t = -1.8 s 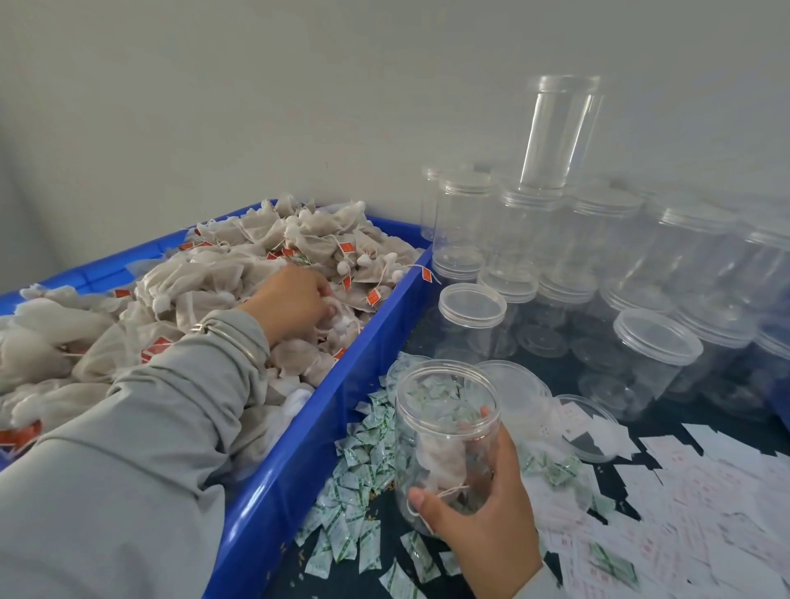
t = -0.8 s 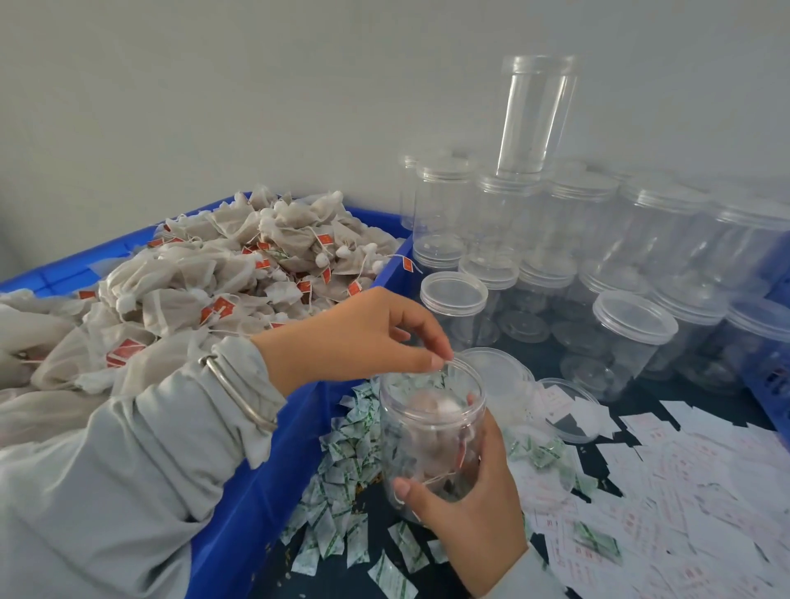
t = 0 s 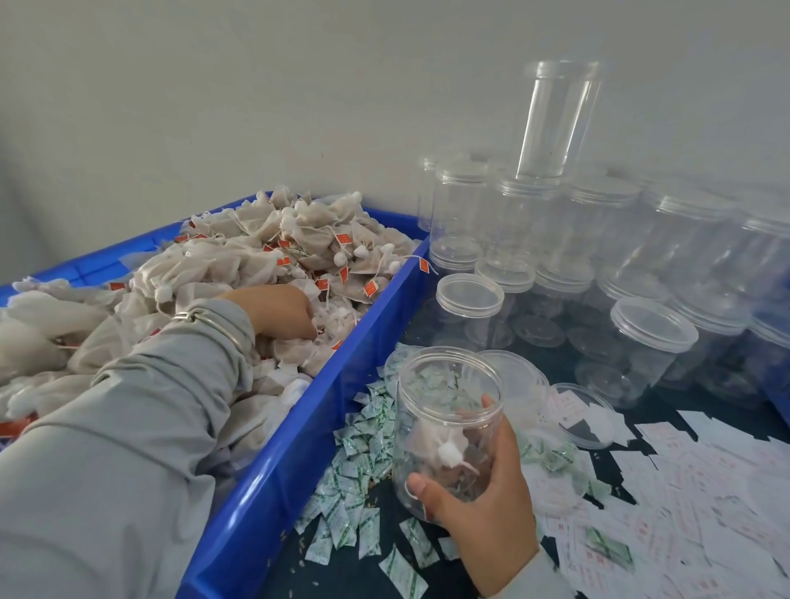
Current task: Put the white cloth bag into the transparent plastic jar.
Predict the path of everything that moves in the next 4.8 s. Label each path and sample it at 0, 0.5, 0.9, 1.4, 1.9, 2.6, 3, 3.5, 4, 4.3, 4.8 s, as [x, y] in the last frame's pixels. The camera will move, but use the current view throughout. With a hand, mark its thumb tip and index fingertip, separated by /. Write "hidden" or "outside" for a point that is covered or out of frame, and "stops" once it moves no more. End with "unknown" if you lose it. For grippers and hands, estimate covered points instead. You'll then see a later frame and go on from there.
transparent plastic jar: [447, 432] [441, 435] [441, 433] [446, 433] [441, 435] [439, 436] [437, 436] [432, 439] [420, 447] [435, 436] [462, 423]
white cloth bag: [444, 450] [441, 454] [442, 454] [447, 455] [438, 458] [436, 460] [436, 461] [432, 466] [425, 473] [434, 464] hidden
white cloth bag: hidden [316, 320] [400, 287] [443, 386] [434, 413] [432, 415] [431, 415] [427, 419] hidden hidden hidden
white cloth bag: hidden hidden hidden hidden hidden hidden hidden [362, 297] [404, 406] [416, 397] [471, 423]
left hand: [312, 333]/[302, 330] [322, 320]/[299, 317] [394, 280]/[387, 280] [443, 328]/[450, 328] [308, 273]/[308, 286] [310, 299]/[304, 310] [316, 254]/[325, 265] [361, 247]/[389, 225] [437, 347]/[488, 338] [413, 321]/[443, 309] [315, 243]/[331, 240]
right hand: [403, 499]/[477, 394] [395, 501]/[464, 399] [398, 495]/[460, 400] [401, 497]/[464, 391] [394, 502]/[458, 391] [392, 508]/[459, 397] [394, 504]/[457, 398] [388, 506]/[459, 397] [383, 510]/[437, 401] [385, 500]/[455, 393] [399, 495]/[480, 393]

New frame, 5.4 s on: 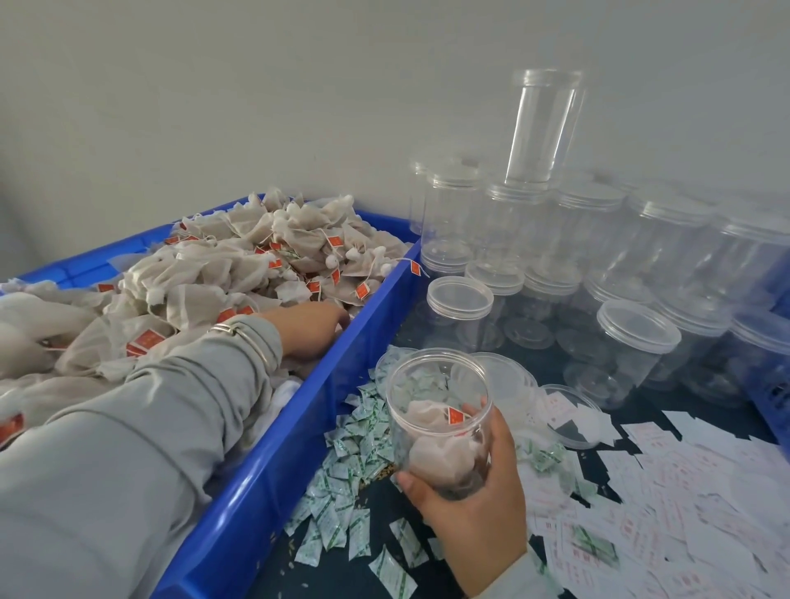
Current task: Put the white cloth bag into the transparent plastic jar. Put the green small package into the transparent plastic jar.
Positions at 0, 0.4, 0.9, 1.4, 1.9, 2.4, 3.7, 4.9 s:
transparent plastic jar: [441, 425] [444, 423] [438, 425] [433, 427] [450, 425] [445, 381] [458, 382] [494, 400]
white cloth bag: [442, 445] [447, 443] [444, 446] [437, 456] [448, 452] [442, 403] hidden hidden
white cloth bag: hidden [339, 304] [403, 310] [422, 377] [441, 404] [445, 381] [452, 363] [493, 390]
small green packet: hidden hidden hidden hidden hidden hidden [458, 341] [497, 363]
left hand: [340, 334]/[353, 326] [336, 305]/[344, 286] [382, 296]/[399, 291] [410, 356]/[429, 343] [436, 436]/[477, 340] [469, 378]/[471, 320] [485, 394]/[466, 304] [534, 416]/[500, 324]
right hand: [383, 496]/[461, 396] [391, 491]/[460, 396] [389, 496]/[464, 398] [387, 499]/[460, 398] [401, 488]/[476, 389] [467, 425]/[469, 394] [531, 333]/[517, 308] [627, 496]/[642, 460]

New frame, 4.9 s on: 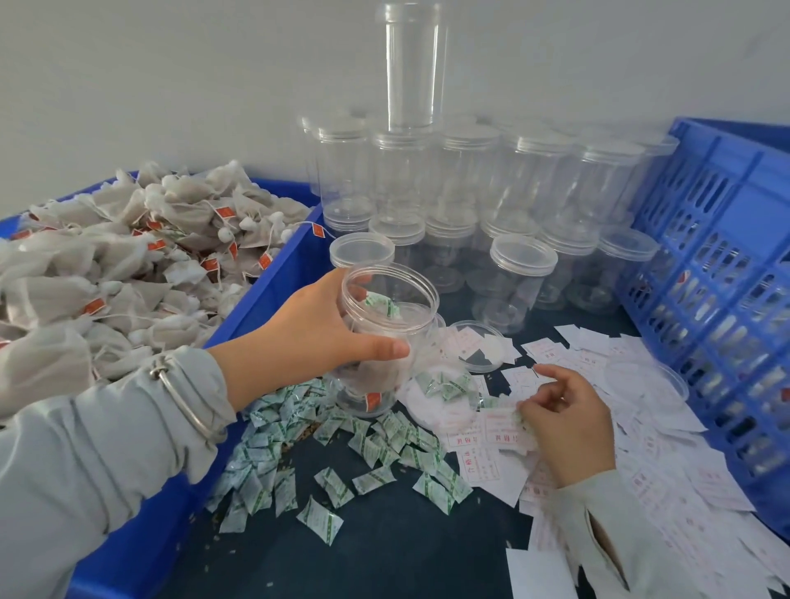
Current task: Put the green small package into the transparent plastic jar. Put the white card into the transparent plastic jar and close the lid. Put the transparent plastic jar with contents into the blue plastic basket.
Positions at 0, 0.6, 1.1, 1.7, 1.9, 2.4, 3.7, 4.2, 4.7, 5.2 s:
transparent plastic jar: [383, 340] [391, 345] [386, 343] [384, 348] [377, 345] [397, 341] outside hidden hidden hidden
small green packet: [381, 305] [392, 321] [383, 319] [394, 334] hidden hidden hidden hidden hidden hidden
white card with red print: [507, 427] [520, 323] [517, 305] [393, 305] [382, 322] [384, 332] outside hidden hidden hidden
left hand: [412, 346]/[385, 269] [417, 372]/[396, 289] [410, 371]/[389, 289] [416, 376]/[397, 294] [412, 376]/[400, 295] [413, 374]/[415, 296] outside outside outside [420, 282]/[459, 287]
right hand: [520, 403]/[527, 369] [552, 310]/[573, 290] [546, 301]/[539, 284] [414, 289]/[396, 271] [383, 314]/[368, 310] [344, 375]/[375, 379] outside unknown

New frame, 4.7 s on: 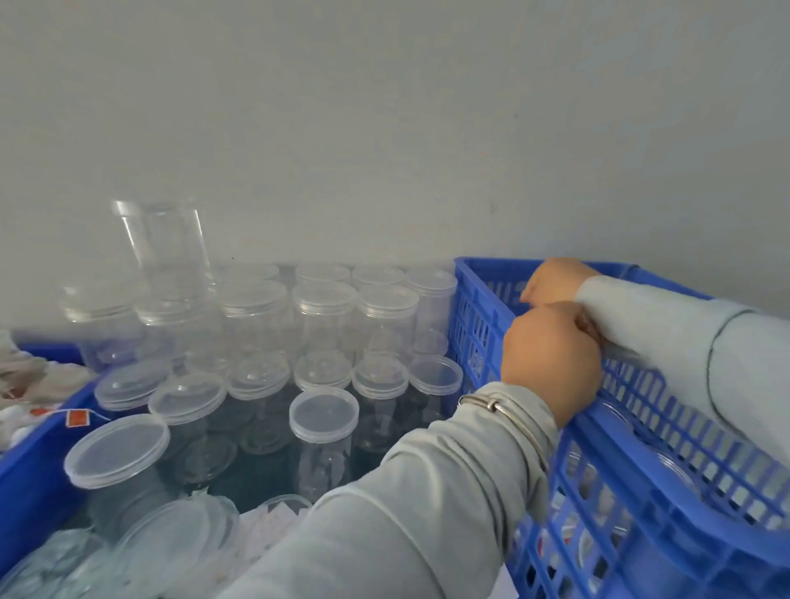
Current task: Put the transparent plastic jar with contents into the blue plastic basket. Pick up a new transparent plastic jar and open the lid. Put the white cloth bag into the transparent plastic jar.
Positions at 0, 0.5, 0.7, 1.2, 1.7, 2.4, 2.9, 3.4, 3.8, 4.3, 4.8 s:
transparent plastic jar: [384, 332] [384, 332] [382, 336] [203, 437] outside outside [222, 524] [205, 561] [201, 569] outside outside
clear plastic jar lid: [388, 299] [388, 299] [393, 299] [213, 369] outside outside outside [75, 588] [100, 578] outside outside
left hand: [567, 349]/[602, 351] [125, 520]/[141, 545] outside [39, 558]/[23, 506] outside/[93, 580] [67, 571]/[100, 577] [17, 511]/[53, 571] [101, 578]/[91, 515] [119, 553]/[111, 533] outside outside
right hand: [532, 288]/[531, 295] [353, 317]/[430, 282] [358, 330]/[425, 309] [193, 434]/[243, 366] outside/[83, 573] outside/[114, 542] [213, 571]/[249, 485] outside/[249, 497] outside/[236, 508] outside/[132, 553] outside/[38, 598]

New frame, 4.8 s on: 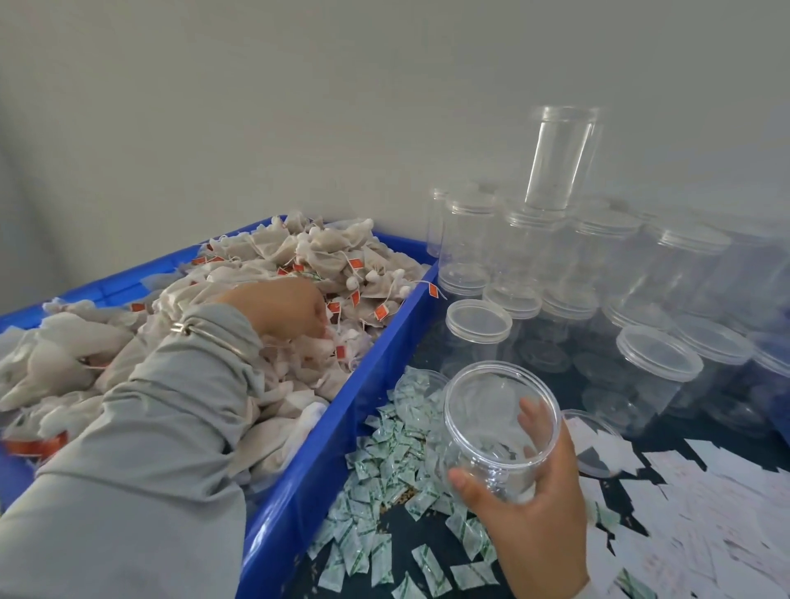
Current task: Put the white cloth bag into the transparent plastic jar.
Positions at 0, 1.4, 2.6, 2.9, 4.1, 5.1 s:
transparent plastic jar: [499, 436] [485, 467] stops
white cloth bag: hidden hidden [301, 357] [301, 354] [301, 361] [339, 319]
left hand: [329, 331]/[318, 333] [304, 359]/[289, 339] [345, 261]/[342, 262] [318, 235]/[314, 236] [356, 262]/[355, 262] [334, 315]/[341, 301]
right hand: [450, 501]/[516, 396] [428, 527]/[496, 427] [435, 523]/[506, 430] [435, 520]/[506, 428] [439, 522]/[502, 430] [436, 527]/[500, 430]

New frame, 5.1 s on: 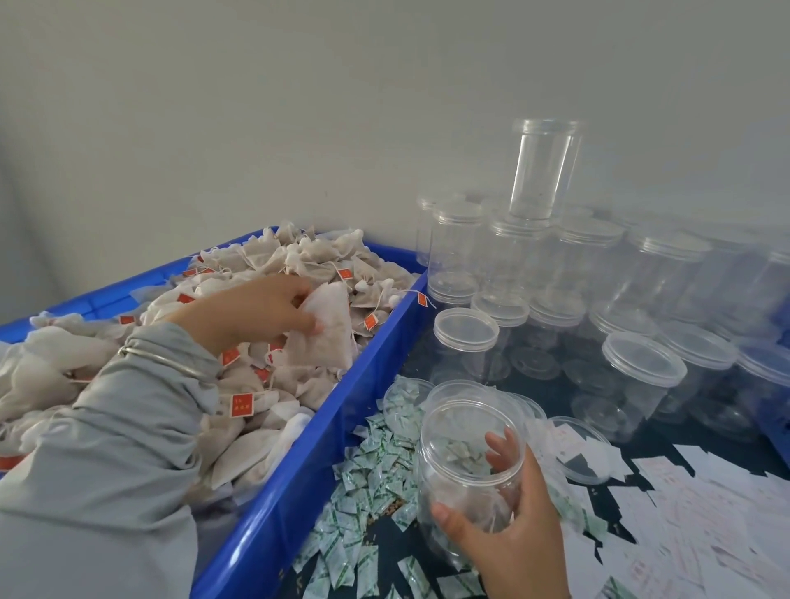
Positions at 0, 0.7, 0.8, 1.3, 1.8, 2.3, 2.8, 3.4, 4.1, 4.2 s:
transparent plastic jar: [469, 479] [466, 480] [464, 482] [471, 480] [466, 483] [469, 481] [467, 482] [467, 484] [511, 458] [490, 468]
white cloth bag: [323, 329] [459, 440] [460, 451] [470, 466] [464, 472] [466, 468] [468, 470] [464, 500] hidden hidden
white cloth bag: hidden hidden hidden hidden hidden [332, 331] [445, 367] [466, 451] [517, 459] [502, 469]
left hand: [320, 325]/[327, 311] [461, 422]/[460, 419] [463, 420]/[466, 424] [357, 313]/[367, 311] [338, 358]/[349, 346] [332, 310]/[333, 326] [427, 330]/[443, 336] [388, 314]/[396, 314] [327, 364]/[349, 336] [329, 364]/[347, 351]
right hand: [419, 537]/[482, 437] [419, 526]/[479, 435] [417, 526]/[478, 434] [423, 529]/[480, 440] [414, 537]/[473, 440] [418, 546]/[475, 444] [420, 528]/[480, 435] [421, 529]/[471, 447] [437, 528]/[519, 426] [423, 529]/[504, 427]

